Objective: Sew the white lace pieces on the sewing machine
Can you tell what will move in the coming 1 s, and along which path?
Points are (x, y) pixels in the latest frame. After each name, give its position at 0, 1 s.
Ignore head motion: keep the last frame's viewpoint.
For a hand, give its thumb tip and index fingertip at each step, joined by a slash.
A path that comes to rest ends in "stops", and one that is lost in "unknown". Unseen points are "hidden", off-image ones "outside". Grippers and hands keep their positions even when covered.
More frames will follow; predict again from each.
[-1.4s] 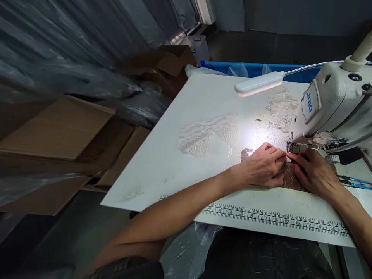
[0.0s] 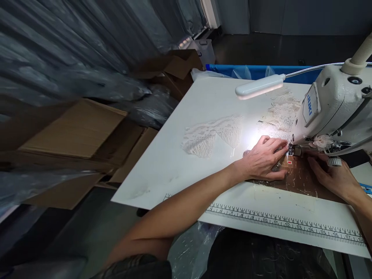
right hand: (309, 157)/(304, 156) (319, 152)/(318, 155)

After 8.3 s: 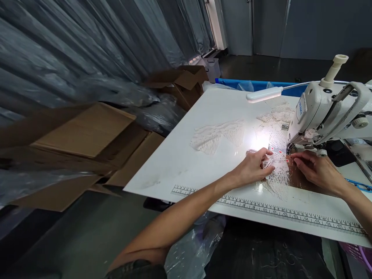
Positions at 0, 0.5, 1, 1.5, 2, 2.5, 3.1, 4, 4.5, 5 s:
white lace piece: (278, 167) (275, 167) (275, 169) (273, 169) (273, 167) (276, 175) (278, 174) (279, 168) (281, 167) (281, 165)
left hand: (273, 167)/(272, 157) (270, 164)/(269, 152) (271, 166)/(269, 155) (272, 166)/(268, 153) (265, 160)/(265, 152) (283, 169)/(282, 162) (284, 164)/(282, 155) (282, 161)/(285, 154) (284, 163)/(281, 165) (282, 162)/(282, 158)
right hand: (295, 159)/(289, 156) (292, 166)/(281, 157) (293, 167)/(282, 157) (293, 176)/(282, 171) (293, 175)/(283, 171) (294, 176)/(283, 172) (293, 170)/(283, 165) (293, 169)/(283, 164) (294, 169)/(284, 164) (293, 166)/(285, 160)

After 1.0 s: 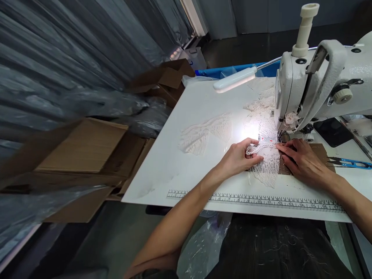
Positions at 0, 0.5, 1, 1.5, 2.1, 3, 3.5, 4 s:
white lace piece: (266, 160) (264, 160) (263, 159) (268, 166) (270, 164) (271, 158) (272, 157) (273, 154)
left hand: (261, 158)/(259, 146) (262, 158)/(258, 144) (254, 152)/(254, 143) (274, 159)/(274, 152) (274, 154)/(273, 144) (273, 151)/(276, 142) (275, 153)/(272, 154) (273, 152)/(273, 147)
right hand: (283, 155)/(273, 147) (285, 165)/(274, 161) (284, 164)/(274, 161) (286, 164)/(275, 162) (284, 159)/(274, 155) (284, 158)/(274, 154) (285, 157)/(275, 154) (285, 154)/(276, 149)

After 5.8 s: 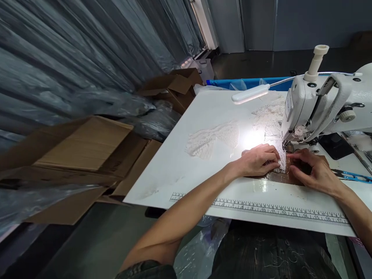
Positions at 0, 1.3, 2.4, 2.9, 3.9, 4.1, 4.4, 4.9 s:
white lace piece: (278, 150) (277, 146) (273, 141) (271, 138) (266, 129) (266, 129) (265, 127) (266, 125)
left hand: (280, 164)/(276, 165) (280, 165)/(278, 168) (278, 174)/(276, 168) (278, 170)/(276, 163) (280, 167)/(278, 153) (280, 168)/(278, 151) (281, 169)/(278, 149) (280, 164)/(280, 145)
right hand: (290, 166)/(286, 157) (293, 160)/(284, 155) (292, 164)/(280, 160) (290, 160)/(282, 155) (292, 160)/(283, 154) (295, 158)/(289, 156) (298, 146)/(293, 153) (296, 157)/(293, 156)

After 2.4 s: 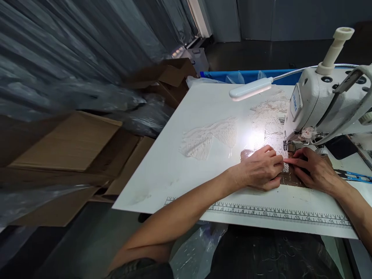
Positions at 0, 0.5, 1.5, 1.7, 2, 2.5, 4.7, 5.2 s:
white lace piece: (276, 143) (274, 140) (269, 131) (268, 131) (268, 129) (268, 127) (272, 129) (272, 129)
left hand: (279, 176)/(277, 170) (280, 173)/(277, 164) (281, 169)/(279, 153) (282, 169)/(279, 151) (283, 171)/(279, 149) (282, 166)/(281, 145) (188, 130)/(192, 131) (186, 129)/(190, 129)
right hand: (294, 166)/(282, 161) (291, 161)/(283, 155) (294, 161)/(284, 154) (298, 159)/(291, 156) (301, 147)/(294, 153) (299, 158)/(294, 156) unknown

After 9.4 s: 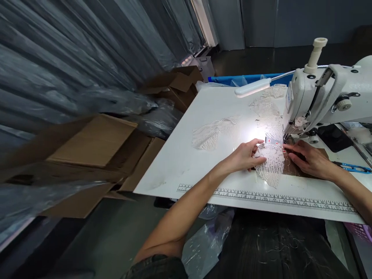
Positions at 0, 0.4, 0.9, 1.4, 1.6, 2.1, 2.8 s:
left hand: (265, 159)/(266, 143) (264, 158)/(264, 142) (264, 155)/(262, 140) (262, 156)/(263, 143) (261, 155)/(262, 141) (261, 155)/(261, 140) (263, 147)/(263, 139)
right hand: (289, 155)/(281, 148) (289, 159)/(279, 152) (288, 157)/(280, 150) (289, 159)/(278, 153) (290, 164)/(278, 158) (288, 165)/(277, 161) (288, 166)/(276, 162)

